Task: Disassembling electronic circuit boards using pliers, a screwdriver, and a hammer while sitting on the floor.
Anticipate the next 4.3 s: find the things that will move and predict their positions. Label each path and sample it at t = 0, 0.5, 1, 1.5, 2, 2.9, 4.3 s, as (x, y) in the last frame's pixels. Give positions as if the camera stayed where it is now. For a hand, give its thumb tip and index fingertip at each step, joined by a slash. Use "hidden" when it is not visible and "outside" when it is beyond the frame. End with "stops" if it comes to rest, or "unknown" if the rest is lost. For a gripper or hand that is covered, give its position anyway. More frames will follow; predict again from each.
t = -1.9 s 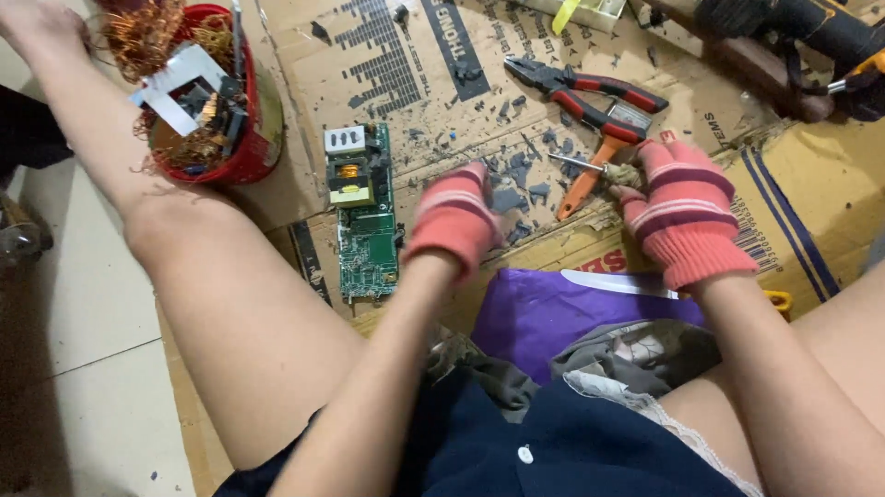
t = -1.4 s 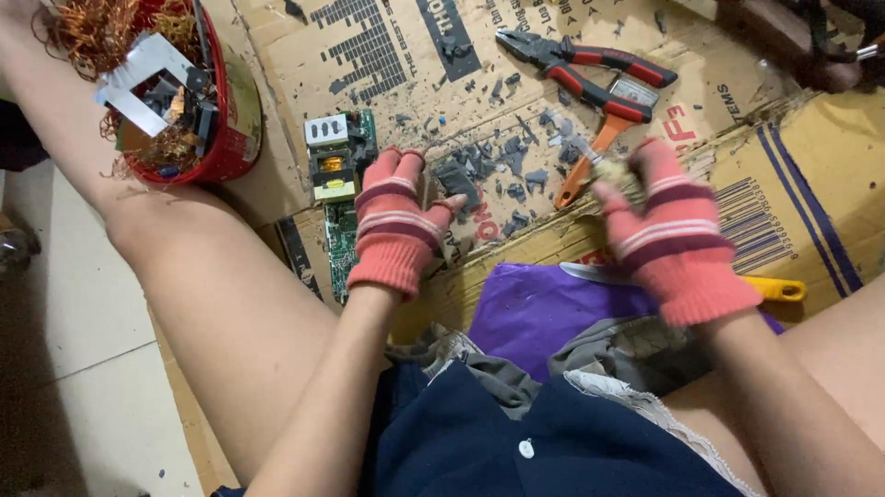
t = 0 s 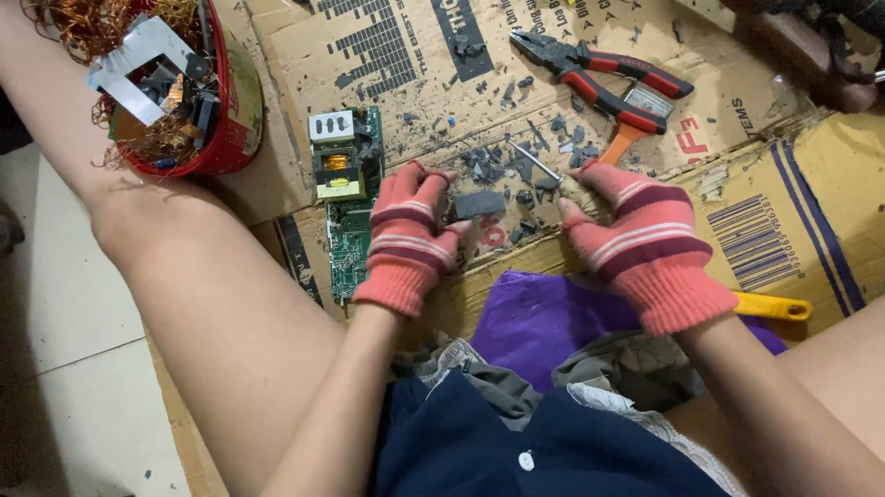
screwdriver with worn handle: (564, 184) (546, 223) (547, 223) (543, 223) (529, 218) (530, 211) (532, 208)
small dark gray component block: (477, 206) (483, 196) (486, 192) (493, 192) (503, 192) stops
left hand: (468, 227)/(452, 182) (488, 218)/(466, 189) (487, 207)/(475, 184) (490, 209)/(480, 184) (499, 206)/(486, 189) (496, 203)/(485, 186) (503, 201)/(495, 179)
right hand: (563, 212)/(573, 180) (556, 257)/(548, 218) (557, 240)/(551, 222) (552, 240)/(546, 224) (518, 238)/(517, 223) (522, 220)/(526, 209) (530, 225)/(537, 209)

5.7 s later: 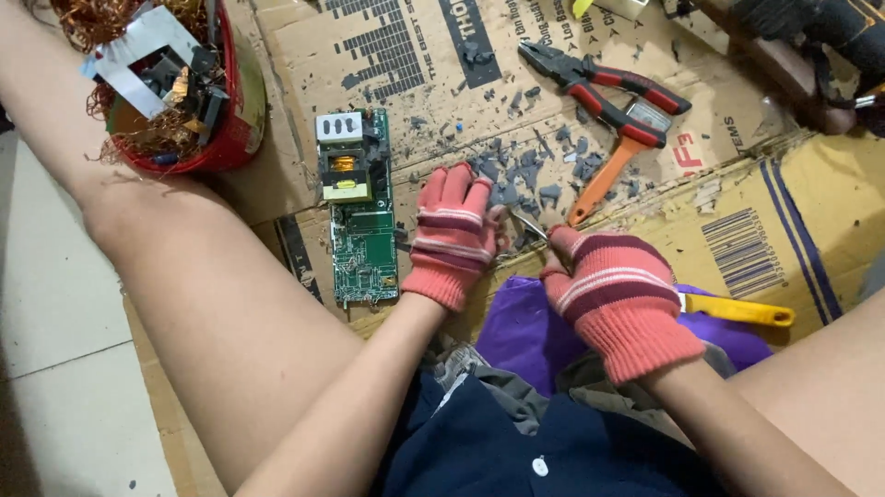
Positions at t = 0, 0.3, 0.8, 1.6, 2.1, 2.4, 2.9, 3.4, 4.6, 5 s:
screwdriver with worn handle: (545, 237) (543, 229) (542, 226) (542, 222) (529, 208) (535, 216) (543, 229) (522, 224) (553, 231) (543, 235)
small dark gray component block: (495, 199) (496, 198) (504, 197) (516, 195) (512, 189) (502, 184) (502, 196) stops
left hand: (500, 211)/(486, 190) (497, 213)/(487, 188) (499, 212)/(491, 191) (521, 208)/(505, 186) (514, 196)/(500, 179) (511, 215)/(500, 196) (499, 217)/(492, 185) stops
right hand: (553, 262)/(552, 246) (545, 260)/(547, 249) (512, 251)/(527, 240) (540, 248)/(549, 235) (537, 261)/(546, 242) (521, 228)/(528, 211) (544, 252)/(543, 237) (524, 257)/(526, 236) (558, 250)/(555, 240) (549, 250)/(548, 235)

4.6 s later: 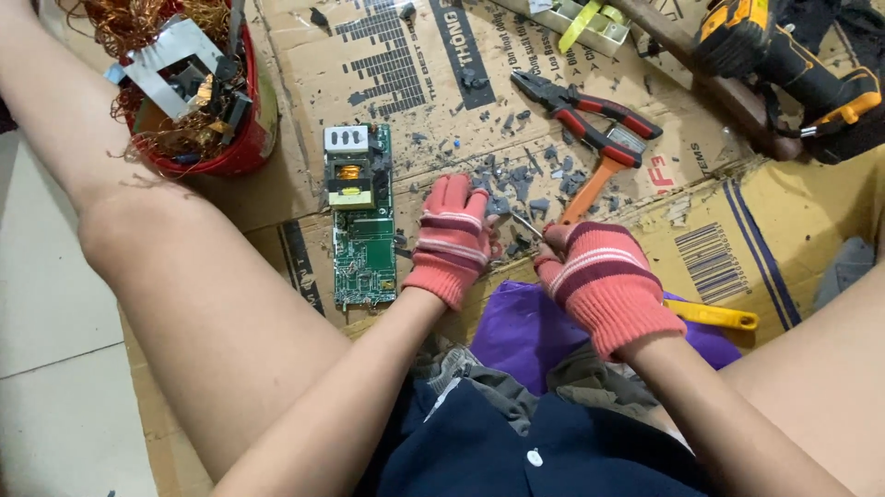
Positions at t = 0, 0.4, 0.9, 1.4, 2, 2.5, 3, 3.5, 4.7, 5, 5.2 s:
screwdriver with worn handle: (541, 236) (532, 240) (535, 239) (536, 236) (539, 230) (531, 228) (539, 226) (583, 212) (570, 219) (603, 185) (593, 193)
small dark gray component block: (495, 206) (495, 206) (495, 206) (496, 203) (502, 205) (502, 204) (503, 207) (495, 206) (512, 241) (538, 218) (525, 232)
left hand: (486, 224)/(481, 197) (484, 225)/(480, 199) (485, 223)/(481, 197) (487, 220)/(481, 196) (497, 215)/(488, 200) (487, 214)/(488, 196) (488, 219)/(492, 201) (494, 223)/(482, 195) (526, 268)/(525, 228) (521, 260)/(507, 228) (531, 261)/(528, 243)
right hand: (547, 253)/(542, 245) (538, 253)/(536, 241) (536, 256)/(536, 243) (537, 252)/(539, 239) (539, 242)/(538, 235) (533, 253)/(533, 242) (539, 245)/(538, 233) (569, 229)/(574, 211) (535, 237)/(552, 214) (566, 196)/(594, 184) (554, 204)/(573, 192)

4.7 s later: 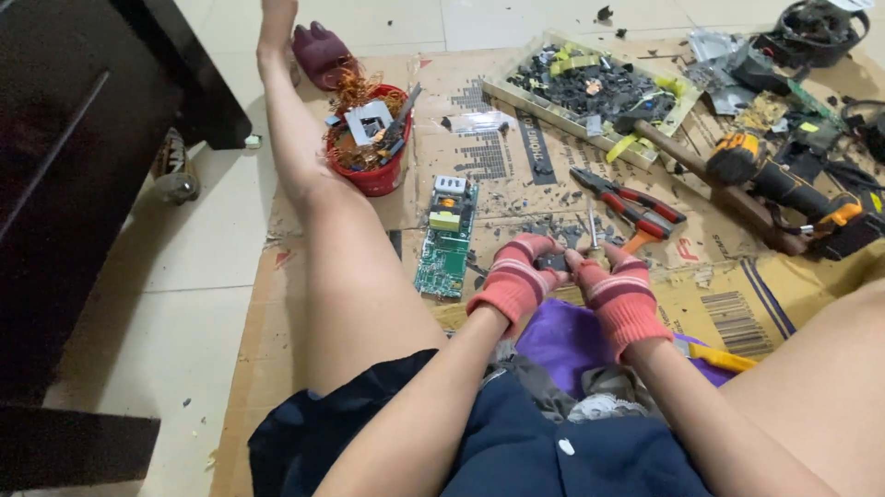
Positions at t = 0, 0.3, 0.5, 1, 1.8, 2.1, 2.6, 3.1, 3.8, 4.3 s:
screwdriver with worn handle: (595, 248) (623, 247) (615, 250) (578, 261) (559, 254) (559, 252) (560, 255) (583, 258) (588, 285) (563, 309)
small dark gray component block: (552, 261) (572, 253) (561, 246) (535, 240) (532, 258) (533, 258) (533, 265) (531, 275) (524, 281) (525, 283)
left hand: (560, 281)/(562, 254) (557, 254)/(550, 246) (564, 262)/(563, 259) (514, 232)/(521, 249) (534, 252)/(532, 258) (536, 256)/(531, 257) (531, 260)/(524, 255) (536, 272)/(527, 257) (532, 298)/(523, 269) (528, 298)/(519, 271)
right hand: (568, 254)/(582, 250) (595, 247)/(618, 252) (585, 251)/(601, 253) (555, 268)/(574, 264) (546, 268)/(546, 279) (547, 267)/(546, 279) (561, 267)/(547, 277) (576, 274)/(573, 279) (591, 296)/(597, 284) (571, 320)/(562, 307)

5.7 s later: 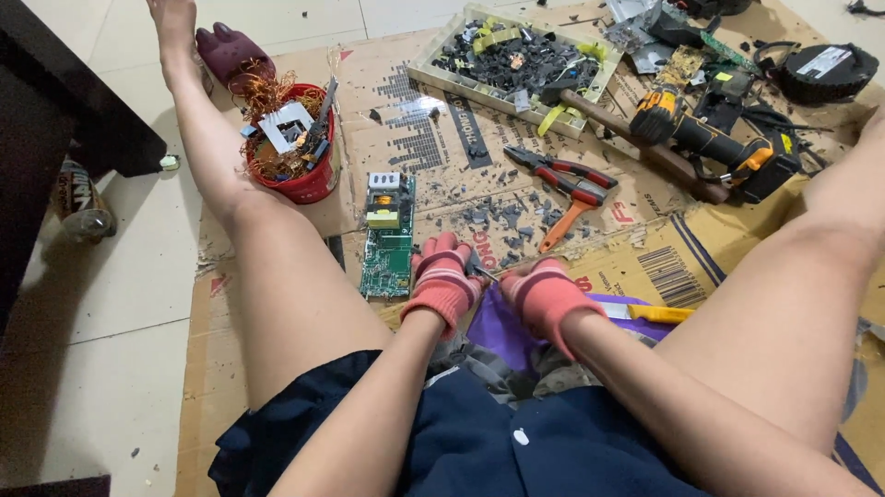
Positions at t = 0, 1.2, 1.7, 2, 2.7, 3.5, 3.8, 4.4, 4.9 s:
screwdriver with worn handle: (499, 282) (494, 268) (502, 291) (507, 299) (506, 297) (498, 300) (493, 297) (500, 289) (501, 289)
right hand: (500, 294)/(501, 290) (492, 272)/(495, 268) (499, 302)/(506, 292) (505, 310)/(512, 307) (504, 308)/(511, 304) (497, 313)/(507, 322) (496, 309)/(506, 318) (501, 291)/(511, 299) (512, 297)/(514, 309)

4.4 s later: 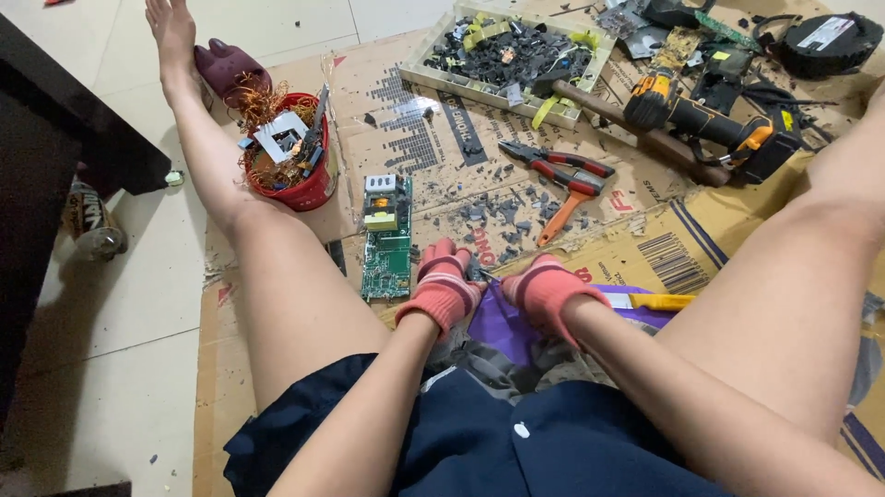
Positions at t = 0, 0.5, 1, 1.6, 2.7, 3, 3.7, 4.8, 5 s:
screwdriver with worn handle: (501, 282) (502, 281) (507, 289) (531, 259) (487, 291) (494, 281) (499, 282) (485, 281) (519, 260)
right hand: (501, 283)/(512, 291) (513, 289)/(515, 300) (512, 288)/(513, 296) (536, 266)/(535, 276) (492, 306)/(494, 303) (503, 291)/(498, 293) (506, 299)/(496, 298) (497, 296)/(495, 293) (519, 274)/(516, 276)

